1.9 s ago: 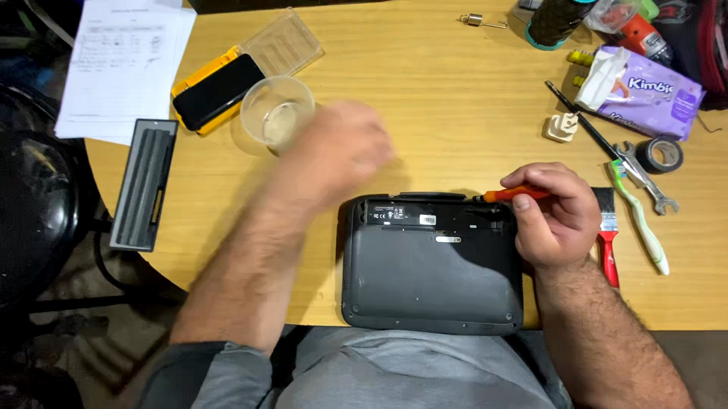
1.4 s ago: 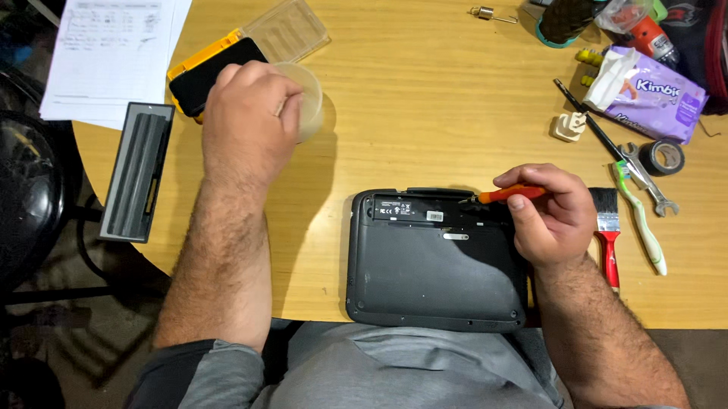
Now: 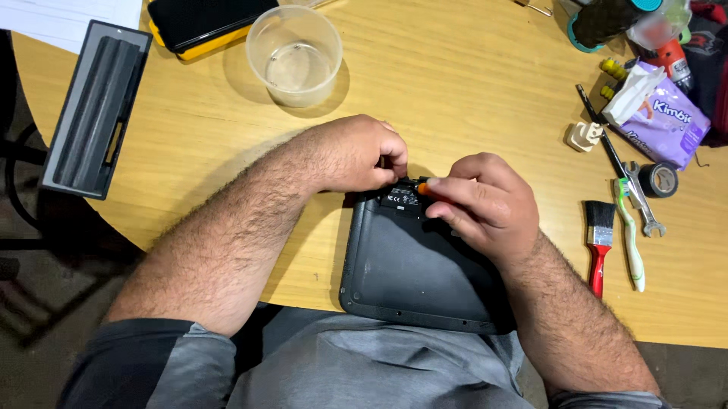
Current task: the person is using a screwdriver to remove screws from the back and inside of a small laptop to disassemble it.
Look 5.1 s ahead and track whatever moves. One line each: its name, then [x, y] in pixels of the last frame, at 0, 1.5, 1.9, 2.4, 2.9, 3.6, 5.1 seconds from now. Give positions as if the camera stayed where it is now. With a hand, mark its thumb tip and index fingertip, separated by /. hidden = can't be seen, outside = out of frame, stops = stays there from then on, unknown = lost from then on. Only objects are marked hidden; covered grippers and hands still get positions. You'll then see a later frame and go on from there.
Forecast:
orange and red precision screwdriver: [427, 189] [428, 183] [429, 183] [431, 183] [436, 193] [429, 186] [455, 184]
left hand: [395, 180]/[394, 177] [396, 178]/[401, 175] [435, 186]/[439, 183] [441, 203]/[445, 174] [432, 199]/[430, 180] [433, 199]/[430, 180] [392, 180]/[399, 165]
right hand: [426, 207]/[424, 178] [459, 180]/[431, 176] [443, 195]/[427, 166] [442, 190]/[438, 171] [431, 206]/[429, 180] [433, 196]/[433, 178] [454, 187]/[455, 164]

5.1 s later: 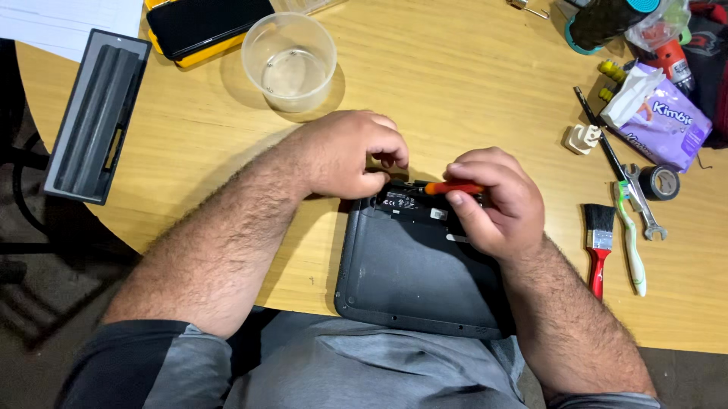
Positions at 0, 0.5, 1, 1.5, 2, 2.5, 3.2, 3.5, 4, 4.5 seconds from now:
orange and red precision screwdriver: [448, 187] [441, 188] [425, 192] [433, 192] [426, 191] [425, 188] [446, 191] [441, 195] [455, 195] [481, 191]
left hand: [387, 183]/[393, 169] [398, 189]/[400, 179] [398, 184]/[400, 181] [396, 183]/[401, 179] [398, 187]/[404, 183] [414, 200]/[409, 187] [396, 161]/[389, 158] [393, 177]/[394, 174] [405, 197]/[403, 189] [309, 61]/[310, 54]
right hand: [448, 191]/[448, 167] [441, 193]/[442, 173] [423, 199]/[421, 180] [424, 202]/[429, 172] [429, 200]/[428, 175] [443, 200]/[430, 176] [436, 195]/[445, 175] [427, 198]/[432, 182] [442, 197]/[454, 184] [475, 191]/[493, 178]

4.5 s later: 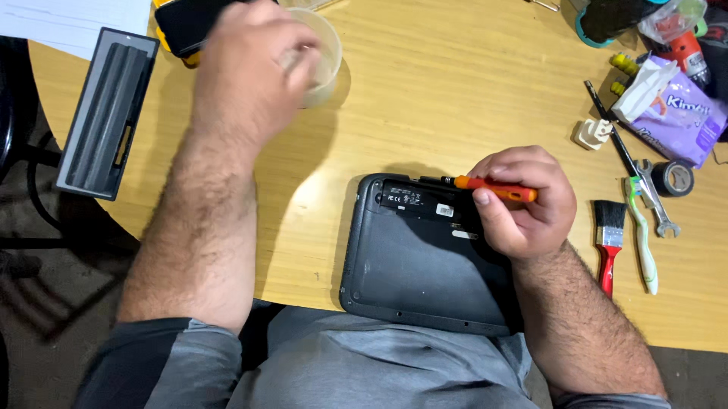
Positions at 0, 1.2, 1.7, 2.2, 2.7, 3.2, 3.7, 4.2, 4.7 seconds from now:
orange and red precision screwdriver: [486, 187] [451, 202] [431, 202] [437, 199] [439, 199] [444, 194] [439, 200] stops
left hand: [312, 57]/[314, 49] [387, 177]/[392, 174] [396, 185]/[402, 178] [432, 206]/[437, 194] [444, 218]/[432, 191] [437, 207]/[437, 193] [432, 206]/[439, 192] [439, 221]/[438, 192] [439, 213]/[435, 190]
right hand: [480, 187]/[498, 174] [435, 202]/[436, 187] [433, 202]/[420, 193] [446, 201]/[432, 184] [445, 212]/[437, 188] [450, 195]/[437, 178] [443, 202]/[434, 188] stops

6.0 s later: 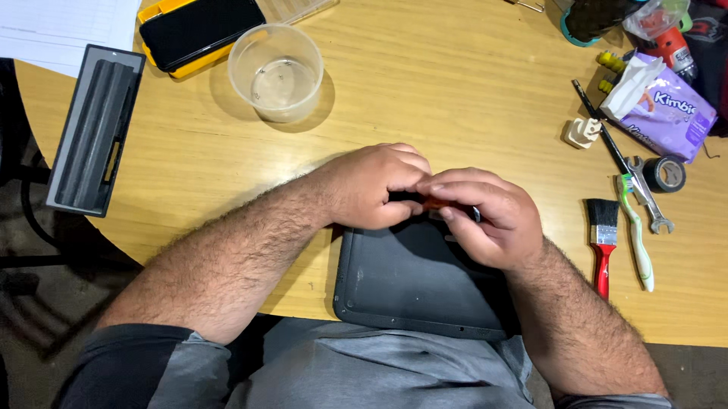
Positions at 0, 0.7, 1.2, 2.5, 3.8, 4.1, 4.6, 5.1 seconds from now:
orange and red precision screwdriver: [435, 203] [439, 204] [450, 198] [475, 185] [397, 197] stops
left hand: [429, 213]/[423, 200] [426, 212]/[421, 198] [410, 208]/[415, 191] [274, 58]/[269, 36] [366, 196]/[374, 184] stops
right hand: [434, 209]/[426, 189] [439, 214]/[430, 185] [447, 201]/[448, 172] [495, 187]/[506, 168] [394, 205]/[392, 183] [393, 203]/[393, 180] [387, 208]/[397, 181] [387, 205]/[396, 178]

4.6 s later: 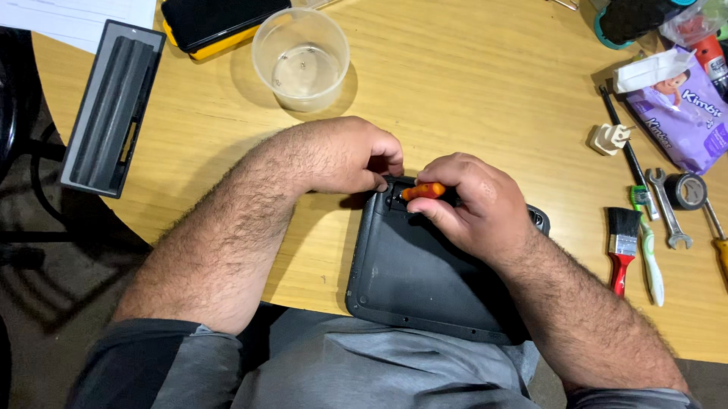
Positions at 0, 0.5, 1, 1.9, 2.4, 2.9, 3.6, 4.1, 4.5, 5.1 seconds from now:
orange and red precision screwdriver: [421, 191] [420, 190] [415, 197] [416, 184] [416, 177] [409, 182] [402, 187] [413, 187] [418, 187] hidden
left hand: [385, 189]/[394, 178] [384, 190]/[391, 179] [409, 213]/[392, 204] [413, 216]/[409, 189] [412, 207]/[410, 182] [403, 203]/[400, 177] [414, 208]/[408, 188] [406, 202]/[398, 182] [400, 200]/[392, 187] [405, 201]/[397, 188]
right hand: [409, 204]/[420, 176] [408, 201]/[420, 173] [410, 208]/[391, 181] [412, 209]/[399, 193] [415, 198]/[400, 185] [417, 207]/[402, 189] [414, 212]/[400, 194] [419, 211]/[399, 194] [420, 211]/[403, 198] [426, 208]/[402, 196]

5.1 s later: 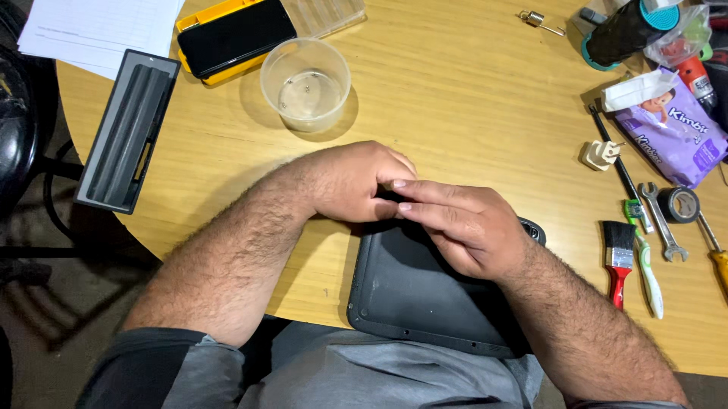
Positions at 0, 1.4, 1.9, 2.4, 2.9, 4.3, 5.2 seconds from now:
orange and red precision screwdriver: hidden [418, 206] [448, 197] [455, 193] [539, 179] [598, 186] [476, 214]
left hand: [401, 216]/[395, 204] [396, 194]/[404, 183] [406, 204]/[406, 197] [367, 134]/[370, 135] [317, 78]/[318, 79] [394, 188]/[415, 190] [392, 193]/[409, 196]
right hand: [422, 222]/[398, 211] [429, 213]/[421, 200] [469, 201]/[470, 198] [475, 205]/[479, 200] [579, 191]/[597, 183] [624, 182]/[644, 168] [477, 229]/[490, 215]

